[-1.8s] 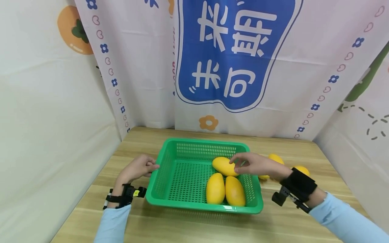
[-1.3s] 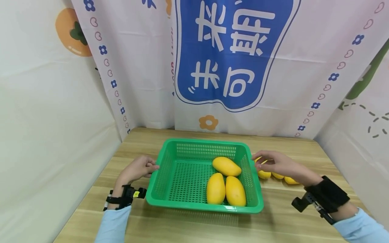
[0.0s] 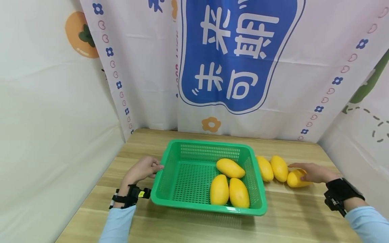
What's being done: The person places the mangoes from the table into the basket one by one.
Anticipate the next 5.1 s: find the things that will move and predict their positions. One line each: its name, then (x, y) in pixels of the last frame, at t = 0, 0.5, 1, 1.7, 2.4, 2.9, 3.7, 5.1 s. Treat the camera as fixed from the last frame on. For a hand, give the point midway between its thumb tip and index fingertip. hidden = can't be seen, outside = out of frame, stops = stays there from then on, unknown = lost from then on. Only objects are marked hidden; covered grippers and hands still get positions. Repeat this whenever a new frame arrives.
yellow mango: (299, 178) (301, 182) (304, 188) (304, 189) (286, 179) (272, 175) (252, 174) (221, 176)
right hand: (289, 174) (289, 180) (288, 185) (291, 181) (274, 170) (261, 168) (241, 166) (212, 169)

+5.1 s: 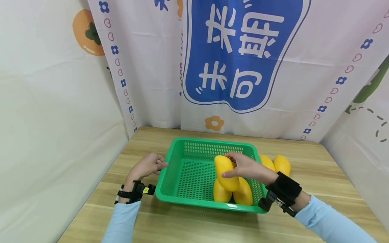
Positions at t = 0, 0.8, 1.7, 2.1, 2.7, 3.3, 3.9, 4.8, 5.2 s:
yellow mango: (226, 173) (215, 173) (206, 174) (205, 175) (205, 177) (204, 184) stops
right hand: (216, 167) (209, 163) (199, 167) (198, 167) (196, 170) (196, 175) (201, 170) (255, 152) (271, 154)

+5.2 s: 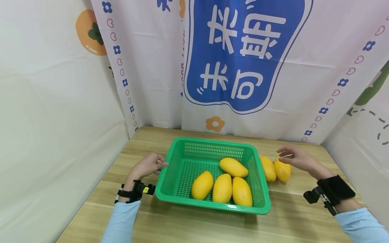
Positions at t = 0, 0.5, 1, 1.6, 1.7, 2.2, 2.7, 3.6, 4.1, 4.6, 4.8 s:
yellow mango: (282, 169) (282, 169) (283, 169) (280, 169) (280, 169) (282, 169) (283, 166) (280, 160) (276, 159) (271, 158) (269, 158)
right hand: (271, 155) (279, 159) (278, 159) (274, 160) (274, 161) (273, 164) (276, 160) (272, 154) (267, 151) (263, 150) (261, 150)

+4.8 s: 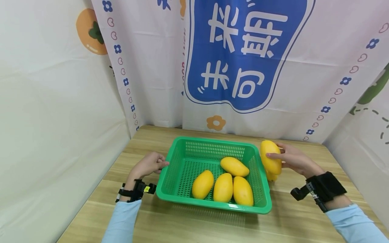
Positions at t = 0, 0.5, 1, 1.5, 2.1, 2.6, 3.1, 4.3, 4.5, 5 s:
yellow mango: (270, 157) (265, 157) (258, 157) (249, 157) (239, 159) (234, 160) (230, 161) (221, 163) (219, 163) (216, 162)
right hand: (262, 149) (257, 148) (249, 148) (239, 150) (229, 152) (224, 154) (218, 156) (209, 158) (208, 158) (204, 159)

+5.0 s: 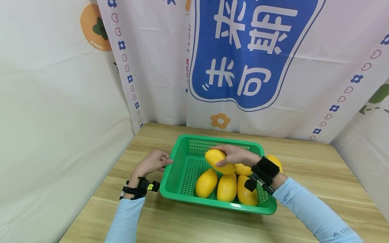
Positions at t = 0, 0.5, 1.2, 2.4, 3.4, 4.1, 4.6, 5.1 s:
yellow mango: (220, 161) (217, 161) (213, 161) (201, 163) (192, 175) (187, 178) stops
right hand: (207, 157) (204, 158) (200, 158) (190, 162) (183, 172) (179, 169) (192, 158) (207, 148)

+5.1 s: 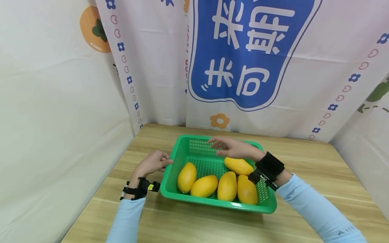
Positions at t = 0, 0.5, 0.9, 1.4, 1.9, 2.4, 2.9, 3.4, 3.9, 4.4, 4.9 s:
right hand: (207, 148) (223, 139) (233, 141) (239, 143) (245, 145) (254, 145) (260, 149) (263, 153) (266, 156) (266, 159) (265, 161)

